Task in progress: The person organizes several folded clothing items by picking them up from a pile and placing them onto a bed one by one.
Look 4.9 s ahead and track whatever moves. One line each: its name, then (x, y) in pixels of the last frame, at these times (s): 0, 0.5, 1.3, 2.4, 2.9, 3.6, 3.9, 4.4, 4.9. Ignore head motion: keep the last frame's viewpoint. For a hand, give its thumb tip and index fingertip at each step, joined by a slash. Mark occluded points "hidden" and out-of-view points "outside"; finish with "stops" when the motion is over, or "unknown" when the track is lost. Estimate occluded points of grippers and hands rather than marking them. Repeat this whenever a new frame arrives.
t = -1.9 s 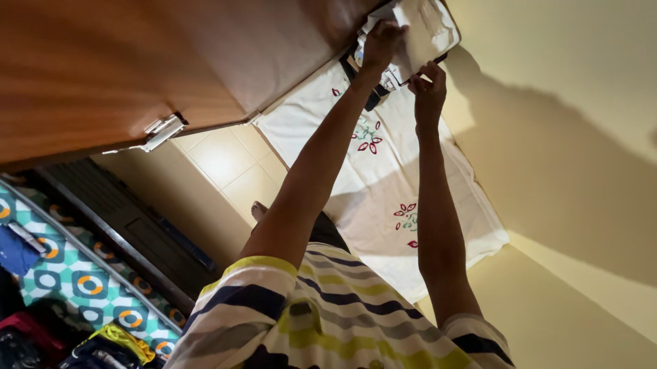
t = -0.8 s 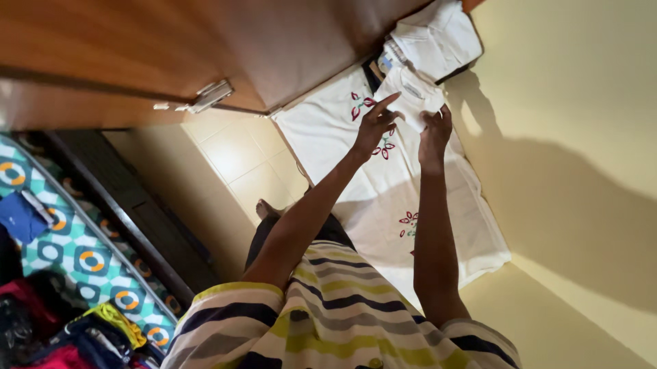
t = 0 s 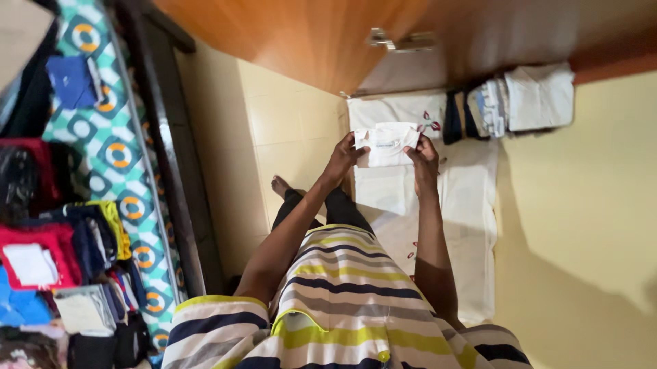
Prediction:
small folded white T-shirt: (388, 144) (302, 151) (198, 160) (91, 88) (70, 81) (73, 85) (62, 81) stops
left hand: (367, 147)/(366, 136) (262, 166)/(269, 159) (151, 196)/(160, 186) (53, 116)/(64, 111) (36, 95)/(42, 108) (69, 73)/(53, 76) (55, 78)/(41, 81) (83, 90)/(75, 85) (150, 109)/(144, 97)
right hand: (406, 149)/(411, 132) (309, 145)/(307, 137) (184, 152)/(184, 145) (48, 69)/(38, 64) (30, 63)/(16, 56) (47, 71)/(17, 69) (53, 69)/(23, 65) (93, 74)/(70, 61) (176, 108)/(161, 86)

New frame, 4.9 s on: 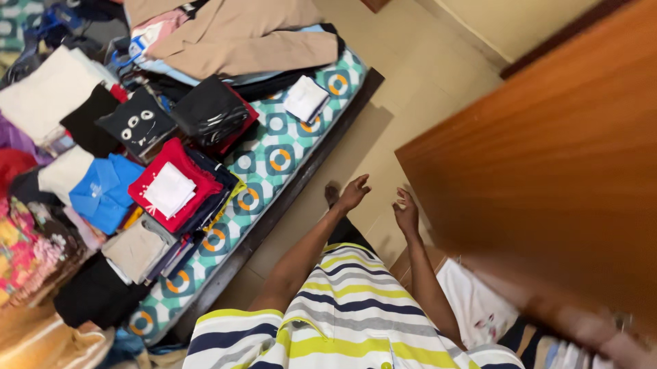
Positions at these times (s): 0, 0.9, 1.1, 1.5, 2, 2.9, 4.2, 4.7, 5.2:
folded white collared shirt: outside outside outside outside outside outside (494, 346) (430, 291) (365, 239)
left hand: (373, 186)/(369, 172) (462, 303)/(471, 303) (480, 337)/(489, 332) outside outside outside (485, 336)/(480, 322) (412, 282)/(414, 270) (345, 243)/(349, 229)
right hand: (391, 201)/(398, 183) (467, 326)/(483, 321) (487, 355)/(503, 351) outside outside outside (512, 366)/(512, 350) (452, 295)/(450, 281) (386, 231)/(384, 224)

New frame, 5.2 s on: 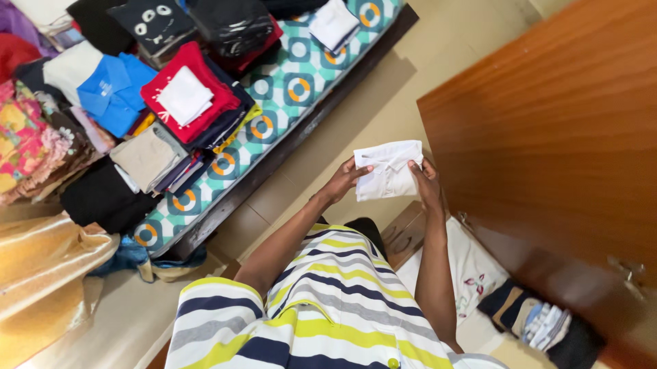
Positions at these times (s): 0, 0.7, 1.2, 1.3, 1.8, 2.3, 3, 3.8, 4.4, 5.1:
small folded white T-shirt: (333, 24) (333, 24) (333, 24) (332, 24) (333, 32) (356, 20) (352, 21) (339, 26) (337, 33) (335, 22)
folded white collared shirt: (388, 170) (343, 106) (323, 82) (321, 81) (311, 84) (330, 71) (323, 36) (317, 38) stops
left hand: (370, 169)/(373, 158) (326, 102)/(333, 98) (311, 69)/(318, 69) (308, 66)/(315, 67) (298, 64)/(303, 67) (315, 50)/(322, 54) (313, 23)/(309, 32) (326, 22)/(310, 18) (329, 30)/(327, 36) (326, 26)/(314, 22)
right hand: (411, 163)/(408, 158) (354, 81)/(352, 81) (339, 11)/outside (334, 6)/outside (326, 8)/(331, 3) outside outside (339, 3)/outside (339, 14)/outside (336, 11)/outside

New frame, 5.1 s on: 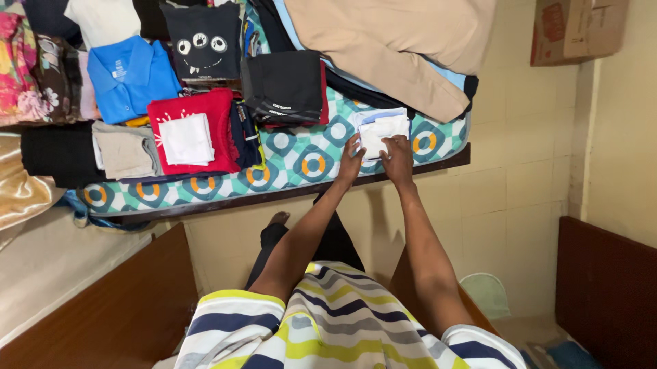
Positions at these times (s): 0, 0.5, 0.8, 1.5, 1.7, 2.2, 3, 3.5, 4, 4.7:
left hand: (366, 150)/(360, 134) (362, 184)/(364, 170) (349, 220)/(353, 204) (339, 318)/(348, 308) (337, 346)/(345, 336) outside outside outside outside outside
right hand: (380, 153)/(383, 140) (371, 202)/(380, 191) (362, 253)/(371, 244) (340, 366)/(351, 364) outside outside outside outside outside outside

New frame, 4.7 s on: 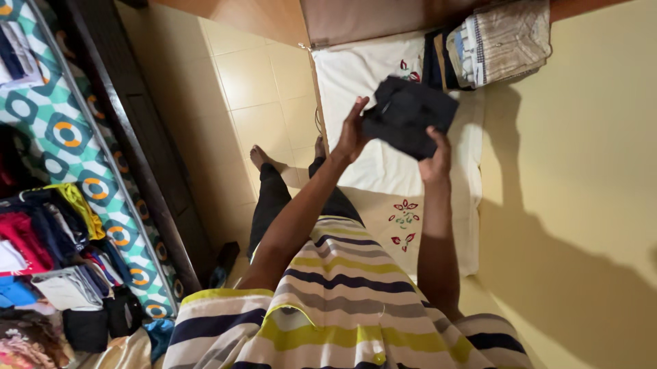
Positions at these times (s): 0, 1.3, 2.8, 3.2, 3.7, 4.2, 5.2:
small folded white T-shirt: (4, 62) (4, 62) (4, 62) (4, 62) (4, 62) outside outside
folded white collared shirt: (29, 76) (29, 76) (29, 76) (29, 76) (29, 76) (20, 79) (18, 26)
folded black garment: (409, 117) (227, 153) (43, 143) (18, 134) (6, 128) stops
left hand: (360, 102)/(370, 97) (203, 159)/(212, 153) (39, 162)/(48, 157) (4, 148)/(12, 147) outside outside outside
right hand: (433, 131)/(434, 115) (232, 138)/(233, 133) outside/(7, 119) outside outside outside outside

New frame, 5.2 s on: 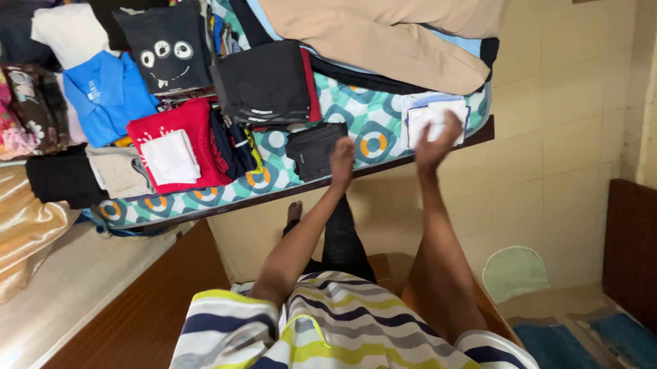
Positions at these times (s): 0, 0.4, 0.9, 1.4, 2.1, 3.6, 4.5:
folded black garment: (316, 151) (319, 151) (358, 140) (373, 126) stops
left hand: (352, 143)/(355, 143) (316, 170)/(317, 165) (346, 141)/(331, 133) (356, 129)/(351, 114) (358, 197)/(353, 178) outside outside
right hand: (426, 121)/(444, 111) (320, 137)/(321, 118) (371, 144)/(377, 142) (387, 139)/(397, 138) (388, 203)/(399, 192) outside outside

